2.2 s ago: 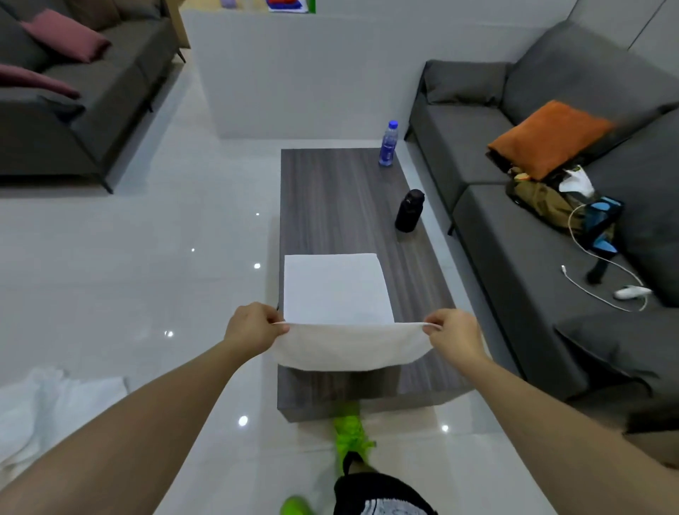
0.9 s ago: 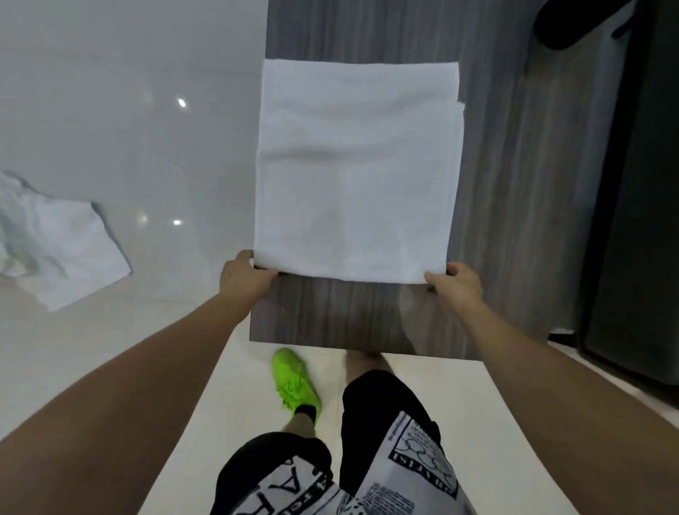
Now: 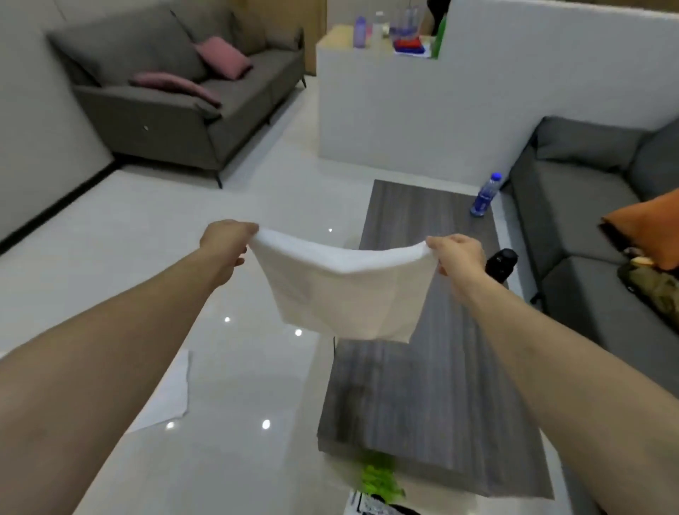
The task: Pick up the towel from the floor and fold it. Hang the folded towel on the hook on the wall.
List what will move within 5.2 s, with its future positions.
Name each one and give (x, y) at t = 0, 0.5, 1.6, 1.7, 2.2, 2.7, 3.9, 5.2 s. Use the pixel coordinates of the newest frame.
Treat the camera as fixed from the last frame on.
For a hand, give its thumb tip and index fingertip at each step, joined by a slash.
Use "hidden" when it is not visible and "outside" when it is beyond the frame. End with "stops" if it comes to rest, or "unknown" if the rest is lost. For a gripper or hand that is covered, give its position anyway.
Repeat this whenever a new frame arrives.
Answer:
white towel: (345, 289) (54, 248) hidden hidden hidden hidden hidden hidden
left hand: (255, 223)/(251, 229) outside unknown
right hand: (428, 236)/(431, 246) (146, 114)/(158, 124) unknown

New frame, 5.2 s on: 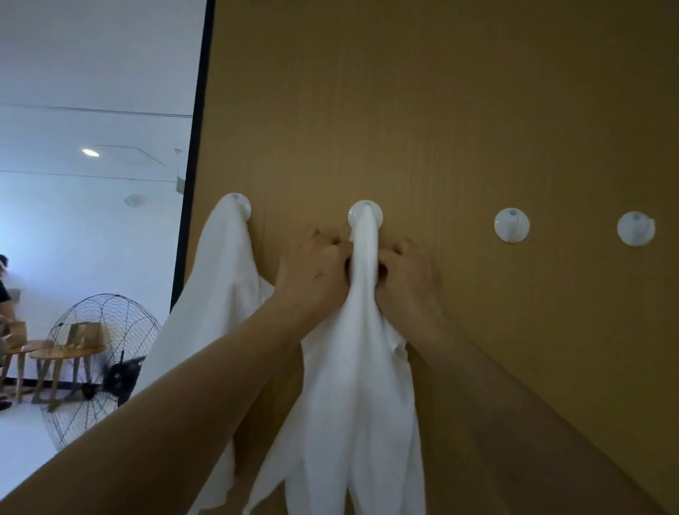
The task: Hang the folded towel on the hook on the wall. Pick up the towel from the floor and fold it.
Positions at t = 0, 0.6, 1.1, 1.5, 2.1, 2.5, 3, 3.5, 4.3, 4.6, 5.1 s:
white towel: (355, 382) (314, 416) (298, 385) hidden hidden hidden hidden hidden hidden hidden hidden
left hand: (351, 254)/(347, 273) (311, 331)/(327, 322) outside unknown
right hand: (372, 267)/(374, 279) (359, 341)/(374, 335) outside unknown

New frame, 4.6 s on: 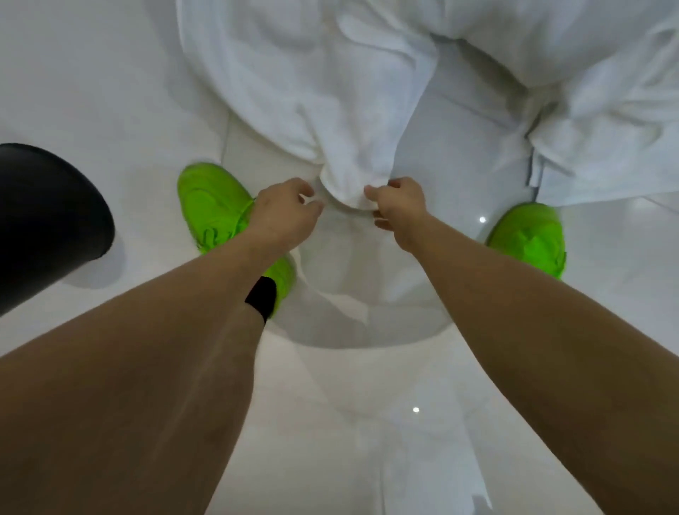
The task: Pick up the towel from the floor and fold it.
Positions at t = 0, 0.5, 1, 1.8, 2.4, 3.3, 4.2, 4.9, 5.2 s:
right hand: (366, 191)/(376, 196) (381, 205)/(392, 209) unknown

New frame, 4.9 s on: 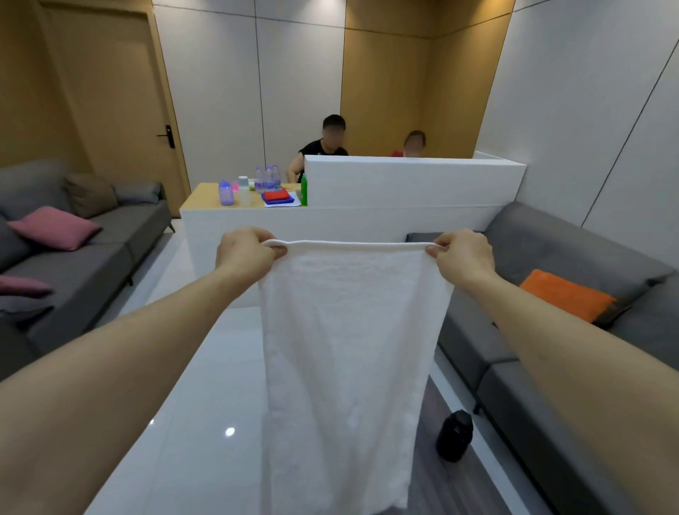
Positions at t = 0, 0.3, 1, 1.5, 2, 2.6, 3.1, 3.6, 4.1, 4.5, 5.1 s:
white towel: (347, 372) (349, 315) (435, 493) outside outside (395, 402) (439, 329) (430, 465) outside outside outside
left hand: (284, 243)/(282, 249) (286, 221)/(287, 225) outside outside outside (329, 299)/(322, 303) (369, 295)/(375, 301) (367, 499)/(367, 501) outside outside (344, 487)/(337, 478)
right hand: (430, 242)/(432, 250) (434, 223)/(434, 232) outside outside outside (475, 297)/(472, 304) (508, 304)/(504, 308) (517, 501)/(514, 505) outside outside (457, 466)/(458, 449)

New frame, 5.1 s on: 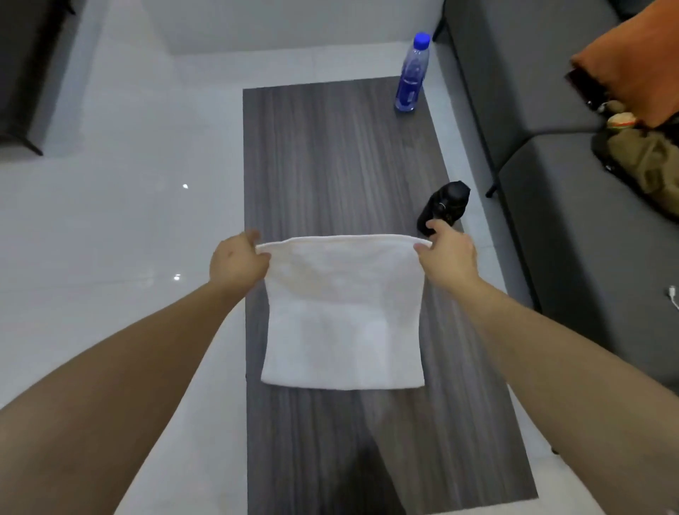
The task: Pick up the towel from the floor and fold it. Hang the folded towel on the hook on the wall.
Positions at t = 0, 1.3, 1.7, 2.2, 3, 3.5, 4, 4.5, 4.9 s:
white towel: (344, 313) (240, 430) hidden hidden hidden hidden hidden hidden hidden
left hand: (263, 252)/(260, 242) (7, 466)/(8, 431) unknown
right hand: (419, 243)/(429, 225) (334, 408)/(335, 374) unknown

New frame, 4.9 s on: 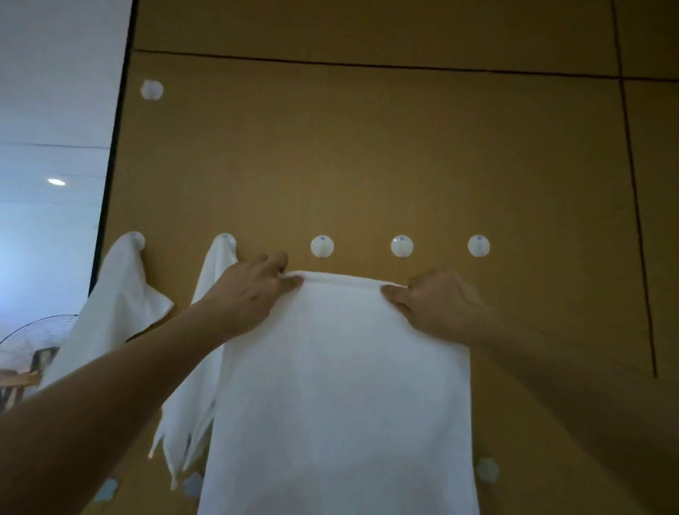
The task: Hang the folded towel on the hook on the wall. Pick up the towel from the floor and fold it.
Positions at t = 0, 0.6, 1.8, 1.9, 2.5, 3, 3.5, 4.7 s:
white towel: (339, 398) (324, 339) (318, 332) (319, 348) (298, 353) (275, 319) hidden hidden
left hand: (272, 285)/(298, 273) (285, 263)/(289, 249) (305, 277)/(305, 280) (318, 281)/(316, 291) (291, 294)/(299, 286) (361, 291)/(377, 273) unknown
right hand: (392, 295)/(380, 282) (347, 263)/(343, 258) (333, 269)/(329, 280) (324, 282)/(327, 289) (326, 296)/(326, 298) (402, 332)/(420, 303) unknown

